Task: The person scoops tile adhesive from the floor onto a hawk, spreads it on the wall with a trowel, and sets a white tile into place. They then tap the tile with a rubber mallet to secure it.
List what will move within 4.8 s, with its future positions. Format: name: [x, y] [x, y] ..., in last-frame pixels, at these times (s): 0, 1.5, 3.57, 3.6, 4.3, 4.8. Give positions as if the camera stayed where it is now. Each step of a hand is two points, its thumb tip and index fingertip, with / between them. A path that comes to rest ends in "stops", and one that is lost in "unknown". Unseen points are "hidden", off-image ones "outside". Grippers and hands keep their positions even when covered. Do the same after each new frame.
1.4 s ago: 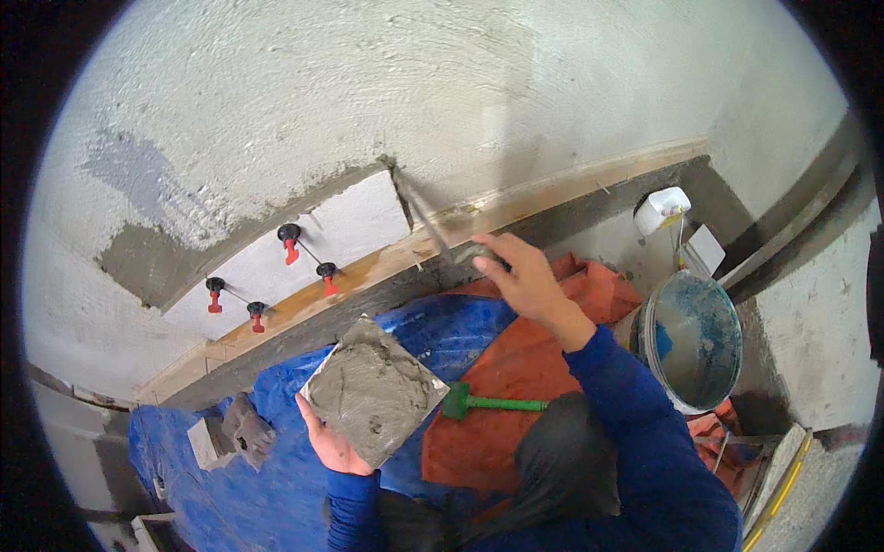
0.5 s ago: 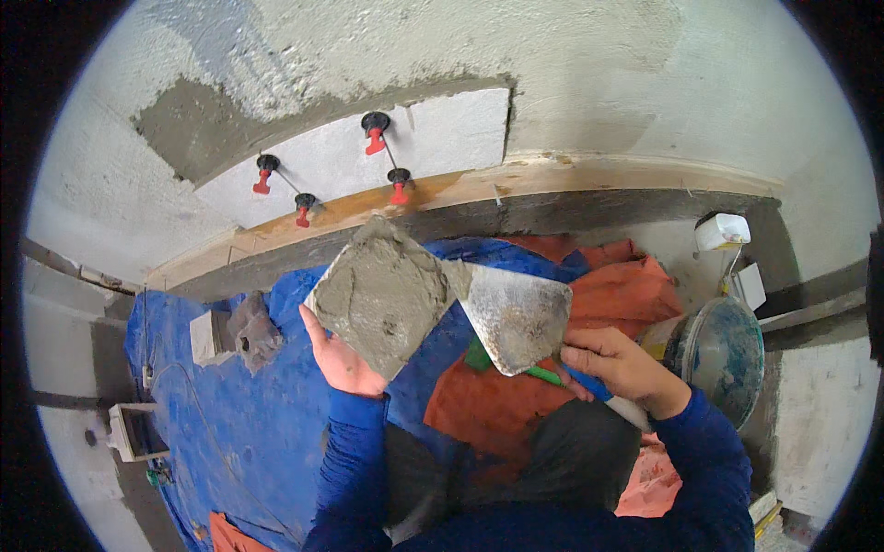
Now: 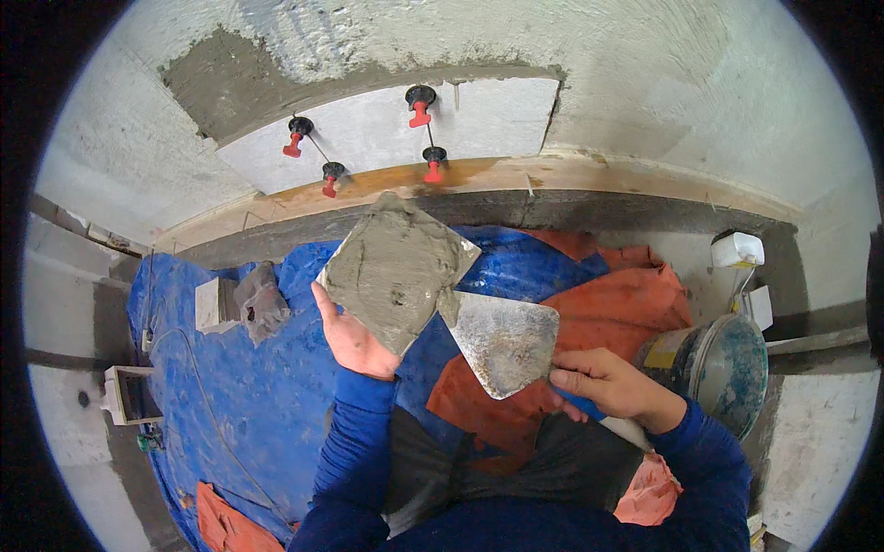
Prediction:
square tile coated with mortar: hidden [387, 265] [241, 485] [237, 493] [244, 343] [243, 386]
trowel with blue and wooden handle: [541, 362] [527, 328] [687, 130] [685, 138] [727, 172] [720, 129]
right hand: [555, 375]/[558, 399] [538, 338]/[520, 344] [685, 113]/[668, 126] [684, 122]/[664, 134] [732, 154]/[711, 163] [720, 108]/[702, 121]

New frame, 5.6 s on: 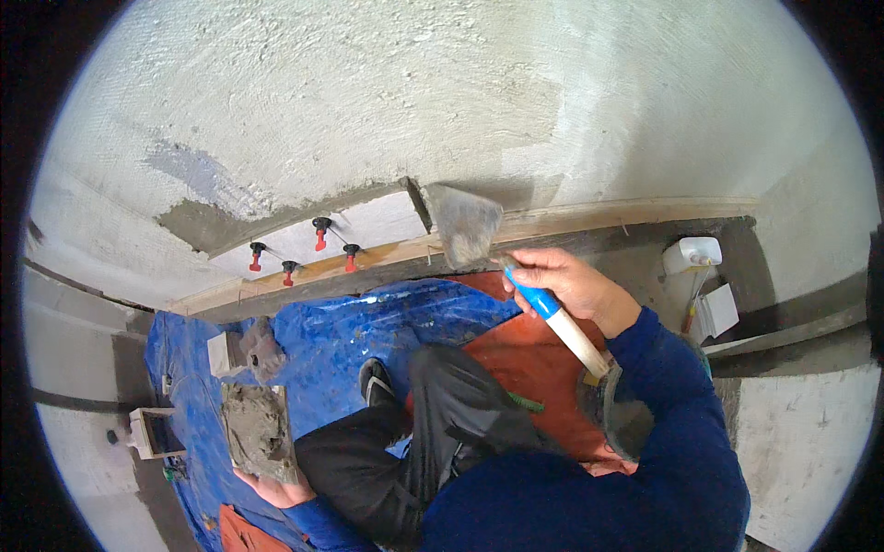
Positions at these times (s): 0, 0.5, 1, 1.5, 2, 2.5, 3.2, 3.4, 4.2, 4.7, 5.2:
square tile coated with mortar: [258, 432] [254, 434] [282, 416] [321, 378] [260, 351] [242, 356] [241, 349] [247, 347] [322, 331] [316, 345] [314, 373]
trowel with blue and wooden handle: [508, 269] [461, 250] [388, 354] [482, 289] [410, 305] [322, 305] [379, 275] [413, 266] [517, 237] [505, 205] [434, 264]
left hand: [239, 462]/[237, 437] [226, 464]/[230, 434] [227, 435]/[249, 400] [246, 373]/[285, 339] [208, 374]/[222, 336] [196, 386]/[207, 346] [196, 383]/[208, 342] [199, 376]/[213, 337] [256, 342]/[287, 302] [248, 360]/[281, 316] [250, 369]/[290, 334]
right hand: [511, 276]/[495, 277] [480, 266]/[477, 239] [412, 357]/[389, 326] [513, 287]/[489, 263] [409, 309]/[436, 319] [305, 301]/[332, 315] [353, 273]/[379, 286] [389, 263]/[420, 276] [531, 254]/[523, 227] [522, 210]/[510, 189] [476, 299]/[473, 265]

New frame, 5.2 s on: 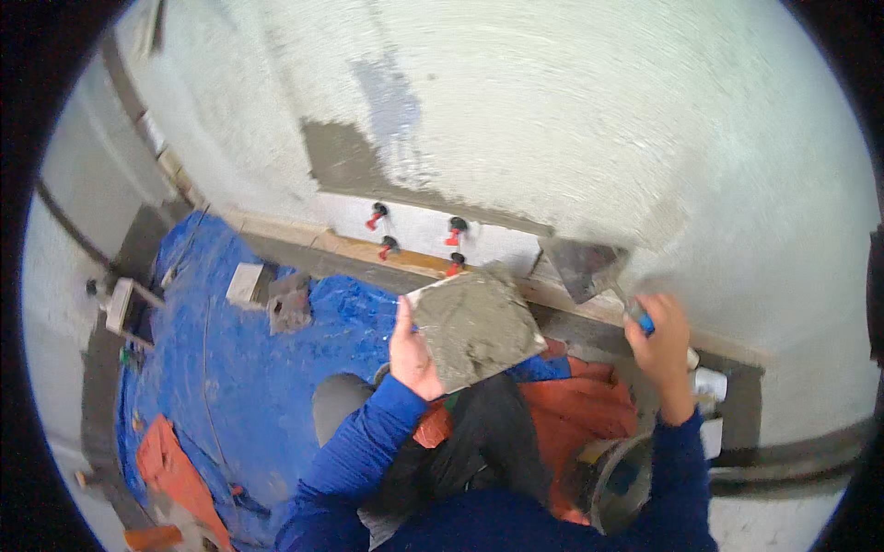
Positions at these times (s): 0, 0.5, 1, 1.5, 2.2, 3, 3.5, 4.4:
square tile coated with mortar: [474, 327] [482, 336] [413, 279] [380, 285] [535, 330] [496, 293] [458, 295] [470, 296]
trowel with blue and wooden handle: [612, 287] [560, 329] [529, 287] [517, 266] [604, 337] [568, 390] [591, 335] [621, 318]
left hand: [402, 295]/[466, 284] [412, 302]/[475, 299] [342, 281]/[375, 252] [317, 294]/[346, 263] [474, 296]/[522, 288] [425, 281]/[482, 259] [379, 290]/[440, 259] [394, 282]/[445, 260]
right hand: [629, 321]/[640, 298] [554, 350]/[563, 340] [536, 309]/[543, 286] [529, 280]/[523, 269] [600, 364]/[612, 348] [579, 426]/[582, 401] [597, 373]/[598, 340] [637, 354]/[640, 325]

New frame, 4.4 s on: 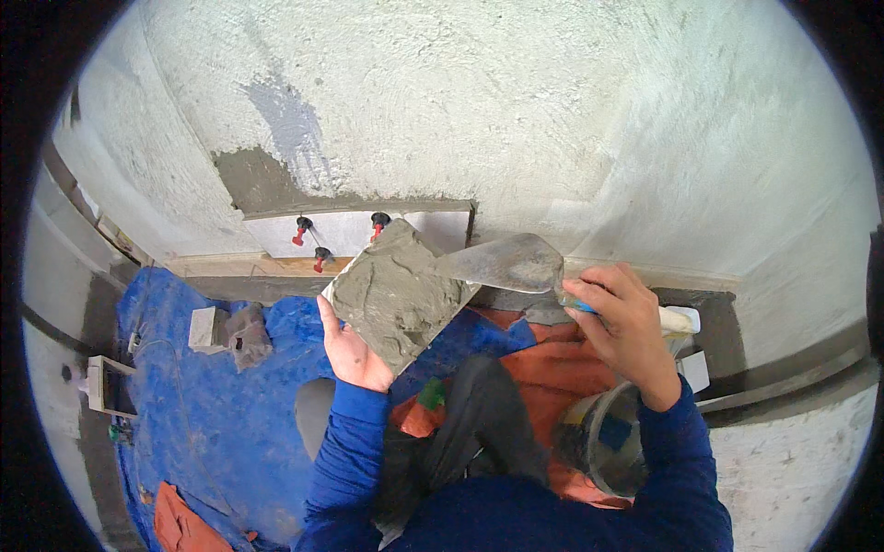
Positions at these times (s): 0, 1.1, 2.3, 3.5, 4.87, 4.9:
square tile coated with mortar: [399, 294] [552, 350] [263, 355] hidden hidden hidden
trowel with blue and wooden handle: [552, 280] [619, 330] hidden hidden hidden hidden
left hand: [323, 297]/[367, 264] [502, 324]/[538, 308] [207, 394]/[221, 353] unknown
right hand: [581, 313]/[574, 283] [621, 354]/[629, 334] [617, 460]/[618, 452] [62, 329]/[69, 326] [70, 229]/[74, 230] [72, 230]/[76, 231]

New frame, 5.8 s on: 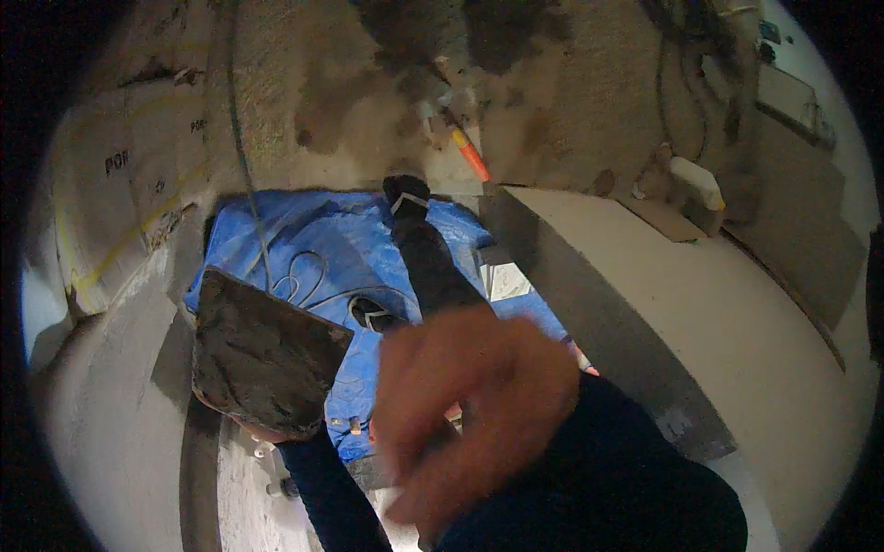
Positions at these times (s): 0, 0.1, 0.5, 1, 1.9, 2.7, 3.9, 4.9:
square tile coated with mortar: [267, 355] [264, 343] [256, 369] [280, 315] [285, 287] [323, 190] hidden hidden
trowel with orange handle: [457, 135] [457, 135] [457, 135] [464, 128] [493, 145] [514, 120] [763, 95] hidden
left hand: [273, 350]/[231, 337] [267, 345]/[224, 331] [277, 371]/[236, 355] [288, 297]/[263, 267] [287, 268]/[259, 235] [327, 183]/[301, 125] unknown
right hand: [411, 442]/[424, 439] [397, 500]/[404, 488] outside/[406, 542] [456, 135]/[468, 125] [492, 142]/[492, 144] [521, 106]/[522, 106] unknown

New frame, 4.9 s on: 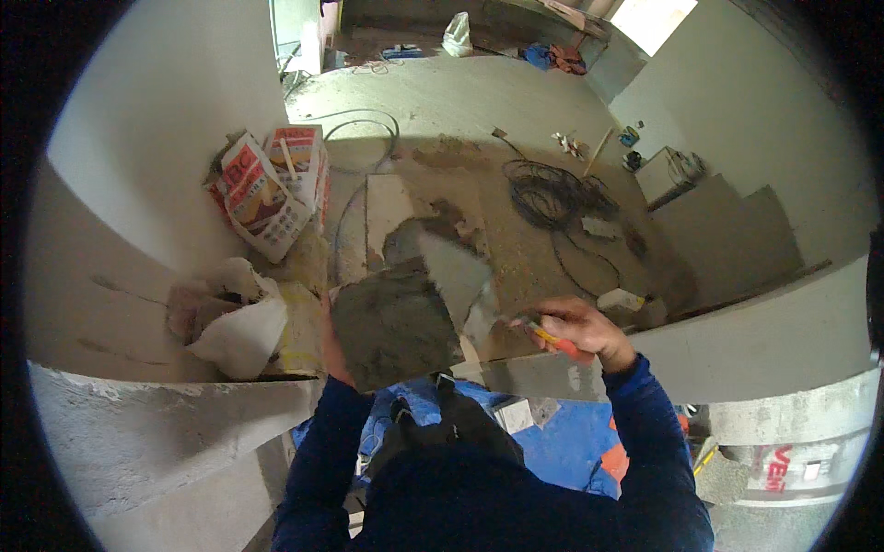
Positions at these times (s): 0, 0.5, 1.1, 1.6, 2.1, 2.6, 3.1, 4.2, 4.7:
square tile coated with mortar: [394, 326] [351, 341] [366, 350] [403, 325] [413, 351] [418, 337] [408, 319] [391, 315] [431, 316]
trowel with orange handle: [514, 323] [489, 325] [479, 332] [539, 351] [541, 327] [550, 323] [505, 368] [507, 291] [486, 308]
left hand: [322, 301]/[370, 286] [286, 330]/[333, 306] [296, 343]/[338, 312] [350, 315]/[389, 290] [351, 321]/[396, 305] [351, 323]/[392, 301] [348, 310]/[386, 283] [346, 315]/[371, 295] [433, 311]/[427, 296]
right hand: [540, 328]/[523, 324] [524, 355]/[532, 325] [512, 350]/[521, 327] [569, 359]/[567, 344] [559, 364]/[564, 338] [581, 350]/[587, 329] [535, 374]/[538, 367] [509, 302]/[512, 306] [486, 332]/[495, 329]

